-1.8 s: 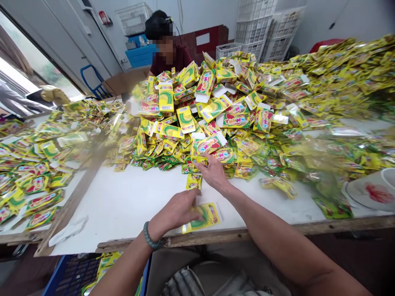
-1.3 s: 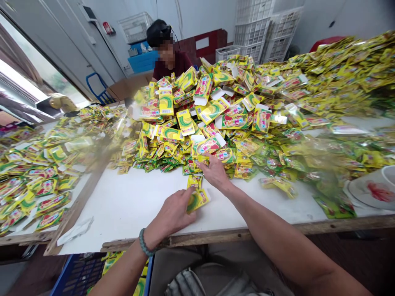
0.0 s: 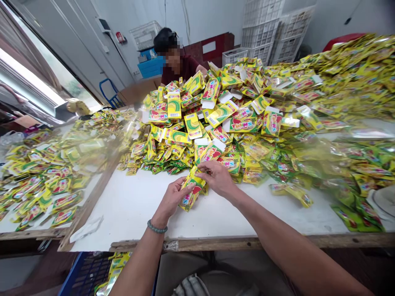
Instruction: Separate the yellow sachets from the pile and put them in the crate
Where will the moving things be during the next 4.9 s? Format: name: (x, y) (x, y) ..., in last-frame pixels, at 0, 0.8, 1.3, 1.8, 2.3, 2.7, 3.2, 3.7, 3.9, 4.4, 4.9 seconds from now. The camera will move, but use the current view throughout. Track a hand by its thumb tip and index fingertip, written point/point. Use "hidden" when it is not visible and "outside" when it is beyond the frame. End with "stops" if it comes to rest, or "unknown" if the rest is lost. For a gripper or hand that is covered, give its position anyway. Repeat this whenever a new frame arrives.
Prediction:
yellow printed carton: (191, 192) (187, 194) (193, 196) (192, 194) (188, 189) (189, 192) (189, 196) (190, 196) (186, 193) (181, 198) hidden
yellow printed carton: (212, 153) (212, 153) (212, 153) (212, 153) (212, 153) (212, 153) (212, 153) (212, 153) (212, 153) (212, 153) (202, 159)
left hand: (195, 186)/(195, 180) (193, 188)/(195, 180) (196, 192)/(197, 186) (197, 186)/(196, 181) (188, 179)/(185, 173) (187, 182)/(186, 177) (190, 180)/(187, 179) (191, 181)/(192, 177) (186, 180)/(186, 174) (182, 182)/(181, 175) unknown
right hand: (196, 174)/(196, 171) (196, 179)/(198, 175) (201, 184)/(199, 181) (193, 184)/(191, 178) (192, 181)/(191, 182) (193, 179)/(191, 177) (190, 181)/(188, 183) (191, 179)/(191, 182) (189, 179)/(184, 180) (186, 184)/(181, 182) (206, 175)/(211, 161)

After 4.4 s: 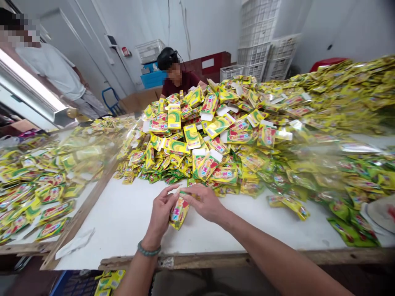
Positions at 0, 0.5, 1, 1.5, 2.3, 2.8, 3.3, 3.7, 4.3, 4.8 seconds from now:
yellow printed carton: (208, 166) (202, 169) (184, 206) (185, 205) (195, 210) (195, 210) (195, 210) (195, 210) (195, 210) (195, 196)
small yellow sachet: hidden (202, 198) (202, 198) (202, 198) (195, 184) (193, 186) (189, 187) (187, 181) (192, 182) hidden
small green sachet: hidden hidden hidden (218, 167) (204, 180) (207, 177) (201, 184) (201, 182) (203, 181) (213, 171)
right hand: (185, 194)/(180, 192) (205, 185)/(211, 171) (214, 191)/(205, 186) (215, 167)/(214, 163) (202, 178)/(204, 179) (203, 177)/(210, 179) (198, 182)/(199, 180) (201, 180)/(206, 176) (203, 176)/(207, 176) (213, 169)/(215, 167)

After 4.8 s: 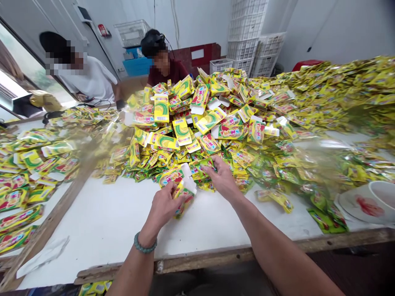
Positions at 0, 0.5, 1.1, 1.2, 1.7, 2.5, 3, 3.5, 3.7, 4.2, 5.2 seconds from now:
small green sachet: (203, 168) (194, 178) (190, 177) (189, 177) hidden hidden hidden hidden hidden hidden hidden
left hand: (190, 195)/(181, 194) (191, 189)/(187, 187) (188, 187)/(186, 182) (188, 187)/(186, 182) (189, 184)/(185, 180) (184, 182)/(176, 178) (186, 185)/(184, 177) (183, 181)/(183, 175) (182, 182)/(184, 176) (179, 178)/(182, 178) (48, 270)/(48, 256)
right hand: (203, 166)/(205, 164) (193, 181)/(189, 177) (192, 180)/(192, 176) (191, 181)/(193, 177) (189, 182)/(188, 178) (188, 182)/(183, 187) (189, 183)/(186, 182) (190, 180)/(183, 180) (188, 181)/(185, 184) (184, 182)/(182, 184) (190, 181)/(188, 169)

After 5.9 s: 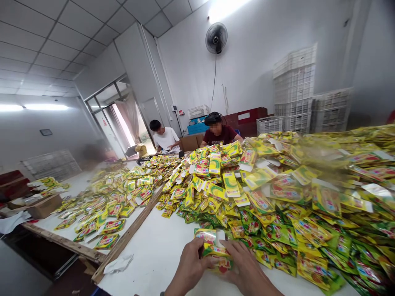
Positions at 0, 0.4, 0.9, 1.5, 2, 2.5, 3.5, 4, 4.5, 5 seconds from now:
yellow printed carton: (219, 260) (237, 243) (234, 239) (238, 246) (238, 245) (233, 244) (236, 250) (238, 255) stops
small yellow sachet: hidden hidden hidden hidden hidden (266, 227) (244, 234) (247, 238) stops
left hand: (218, 258)/(213, 252) (246, 260)/(231, 221) (247, 243)/(239, 229) (246, 242)/(235, 233) (244, 240)/(234, 231) (237, 237)/(230, 227) (239, 238)/(234, 229) (244, 242)/(239, 234) stops
right hand: (227, 271)/(217, 243) (245, 229)/(245, 226) (255, 222)/(255, 223) (276, 211)/(273, 211) (280, 234)/(278, 238) (267, 220)/(271, 227) (269, 252)/(254, 232) (265, 229)/(258, 221) (264, 231)/(264, 222) (263, 225)/(260, 223)

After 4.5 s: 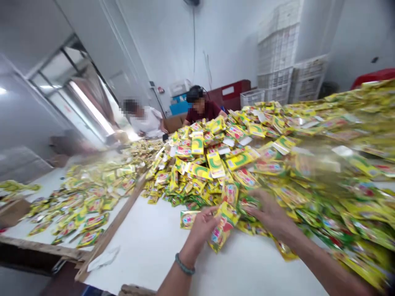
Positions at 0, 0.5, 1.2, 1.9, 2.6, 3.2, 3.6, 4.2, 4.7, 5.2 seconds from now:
yellow printed carton: (221, 230) (221, 231) (225, 235) (226, 237) (225, 232) (224, 233) (222, 231) (222, 224) (221, 225) (221, 228)
small green sachet: (248, 206) (246, 205) (244, 219) (243, 223) (242, 209) (236, 214) (227, 213) hidden hidden hidden
left hand: (223, 215)/(221, 207) (224, 216)/(222, 208) (229, 224)/(229, 212) (232, 224)/(232, 215) (227, 218)/(228, 209) (227, 218)/(229, 210) (228, 220)/(225, 208) (224, 214)/(219, 206) (224, 214)/(219, 206) (221, 212)/(212, 203)
right hand: (244, 203)/(245, 194) (243, 198)/(240, 196) (238, 210)/(236, 210) (236, 216)/(237, 214) (238, 202)/(248, 204) (233, 215)/(239, 217) (234, 216)/(233, 216) (229, 216)/(226, 201) (225, 213)/(225, 218) (223, 212)/(220, 211)

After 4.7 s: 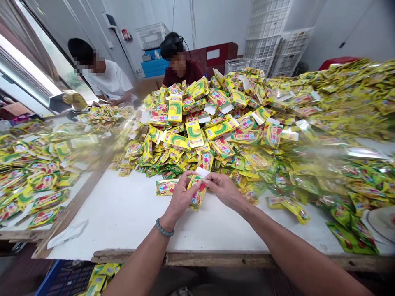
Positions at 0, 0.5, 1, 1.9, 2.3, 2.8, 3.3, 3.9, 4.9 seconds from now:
yellow printed carton: (205, 161) (205, 161) (205, 161) (202, 164) (185, 196) (184, 234) stops
small yellow sachet: hidden hidden hidden (190, 198) (188, 199) (186, 199) (181, 198) (188, 187) hidden
small green sachet: hidden hidden hidden hidden hidden hidden (199, 199) (208, 197) (202, 183)
left hand: (201, 181)/(197, 175) (199, 179)/(190, 173) (195, 179)/(189, 173) unknown
right hand: (202, 180)/(202, 185) (201, 179)/(198, 179) (204, 181)/(196, 179) (210, 171)/(207, 156) (201, 185)/(189, 181) (196, 184)/(190, 180) (202, 189)/(207, 197) (204, 199)/(205, 192) (199, 182)/(201, 183)

